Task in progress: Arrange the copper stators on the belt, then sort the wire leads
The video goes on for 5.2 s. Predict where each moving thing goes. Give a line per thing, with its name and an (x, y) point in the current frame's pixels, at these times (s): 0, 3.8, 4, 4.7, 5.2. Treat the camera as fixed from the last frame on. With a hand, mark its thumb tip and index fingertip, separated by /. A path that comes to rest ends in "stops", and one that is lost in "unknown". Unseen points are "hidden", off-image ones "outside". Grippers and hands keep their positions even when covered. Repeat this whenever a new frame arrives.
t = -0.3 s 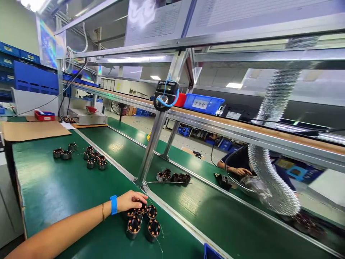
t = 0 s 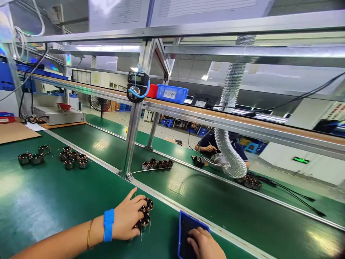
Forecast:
copper-wound stator: (144, 219) outside stops
copper-wound stator: (137, 226) (134, 236) (152, 257) outside outside
left hand: (143, 233)/(144, 222) (133, 237)/(134, 240) outside outside outside

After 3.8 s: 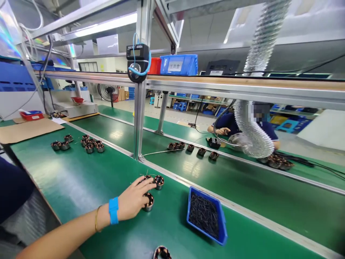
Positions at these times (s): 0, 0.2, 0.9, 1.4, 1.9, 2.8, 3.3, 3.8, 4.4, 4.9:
copper-wound stator: (148, 201) (164, 217) (170, 222) (169, 223) (165, 228) (160, 239) stops
copper-wound stator: hidden (139, 183) (139, 183) (139, 183) (139, 183) (169, 213) (169, 219) (169, 219) (166, 217) (173, 231)
left hand: (147, 203)/(148, 204) (168, 233)/(163, 221) (176, 240)/(169, 226) (175, 238)/(169, 226) (172, 252)/(165, 232) (172, 231)/(167, 217) (172, 238)/(166, 220) (172, 238)/(166, 221) (174, 236)/(167, 221) (154, 186)/(153, 184)

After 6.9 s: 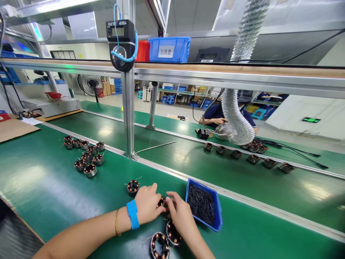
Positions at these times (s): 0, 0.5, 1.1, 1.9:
copper-wound stator: (161, 204) (158, 203) (161, 214) (161, 214)
copper-wound stator: (133, 188) (133, 188) (133, 190) (131, 197)
left hand: (165, 209)/(158, 203) (164, 209)/(157, 203) (130, 199)/(137, 192) (134, 205)/(132, 199)
right hand: (169, 197)/(162, 198) (178, 210)/(164, 197) (199, 194)/(197, 197) (153, 189)/(151, 190)

